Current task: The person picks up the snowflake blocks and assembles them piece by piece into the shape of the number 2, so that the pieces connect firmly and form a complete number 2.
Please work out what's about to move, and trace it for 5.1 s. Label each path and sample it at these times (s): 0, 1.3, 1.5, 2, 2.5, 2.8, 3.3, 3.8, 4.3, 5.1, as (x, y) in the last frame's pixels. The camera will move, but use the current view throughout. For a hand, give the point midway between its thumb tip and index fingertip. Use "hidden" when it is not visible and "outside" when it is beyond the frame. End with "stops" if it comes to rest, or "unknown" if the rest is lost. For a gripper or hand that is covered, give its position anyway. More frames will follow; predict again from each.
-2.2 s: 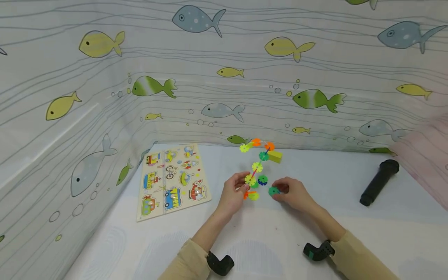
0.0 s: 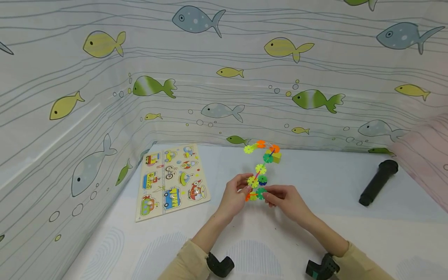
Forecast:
blue snowflake block: (272, 202) (272, 202) (272, 202) (272, 202) (272, 202) (277, 196) (277, 195) (271, 192) (266, 190) (265, 188)
right hand: (259, 196) (259, 200) (258, 201) (258, 200) (272, 187) (273, 194) (273, 197) (267, 197) (263, 193) (261, 195)

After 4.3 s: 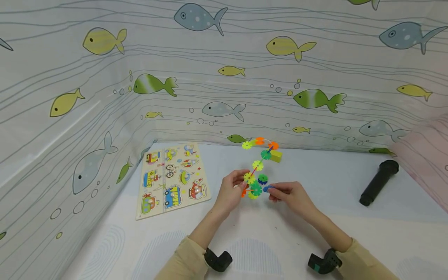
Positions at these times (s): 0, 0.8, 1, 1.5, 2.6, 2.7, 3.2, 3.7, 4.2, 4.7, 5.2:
green snowflake block: (263, 178) (263, 178) (263, 178) (263, 178) (263, 178) (263, 178) (263, 178) (263, 177) (264, 180) (272, 187) (272, 189)
right hand: (264, 192) (261, 194) (260, 193) (260, 193) (257, 195) (257, 196) (263, 186) (260, 178) (260, 182) (268, 190) (267, 191)

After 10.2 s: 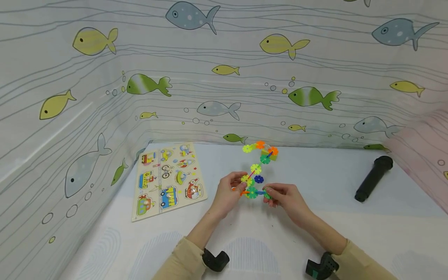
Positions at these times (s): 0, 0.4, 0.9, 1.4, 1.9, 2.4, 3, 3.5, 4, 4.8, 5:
multicolored snowflake block assembly: (256, 170) (256, 170) (256, 169) (254, 167) (250, 165) (247, 164) stops
teal snowflake block: (251, 193) (252, 193) (252, 192) (250, 190) (247, 188) (244, 186) stops
blue snowflake block: (260, 193) (260, 194) (260, 193) (258, 191) (256, 188) (253, 187) stops
green snowflake block: (267, 194) (267, 195) (265, 195) (265, 192) (264, 187) (260, 186) stops
dark blue snowflake block: (259, 179) (259, 179) (259, 179) (259, 179) (259, 179) (259, 179) (260, 179) (260, 179) (265, 182) (266, 185) (266, 186)
left hand: (243, 180) (243, 180) (243, 180) (241, 178) (237, 175) (234, 174) stops
right hand: (261, 190) (261, 192) (260, 191) (260, 187) (259, 188) (261, 179) (257, 181) (258, 181) (262, 184) (263, 190) (262, 191)

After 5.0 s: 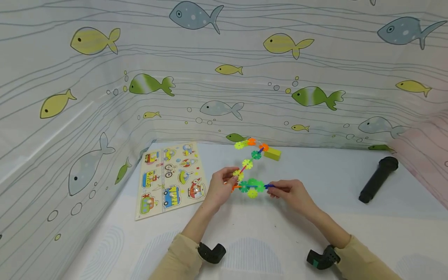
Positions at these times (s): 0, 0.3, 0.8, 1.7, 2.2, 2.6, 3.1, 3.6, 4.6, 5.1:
green snowflake block: (253, 182) (253, 182) (253, 182) (253, 182) (253, 182) (253, 182) (253, 182) (254, 182) (274, 193) (274, 190)
right hand: (265, 191) (264, 191) (265, 193) (263, 190) (264, 190) (264, 191) (254, 184) (254, 185) (272, 194) (272, 190)

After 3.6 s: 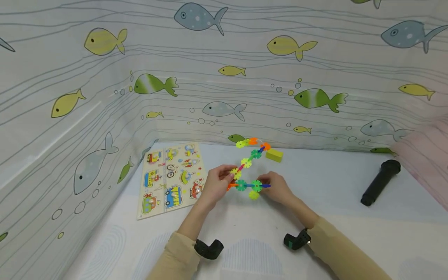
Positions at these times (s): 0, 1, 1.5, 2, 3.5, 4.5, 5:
green snowflake block: (256, 183) (276, 195) (276, 191) stops
right hand: (255, 186) (274, 196) (273, 191) stops

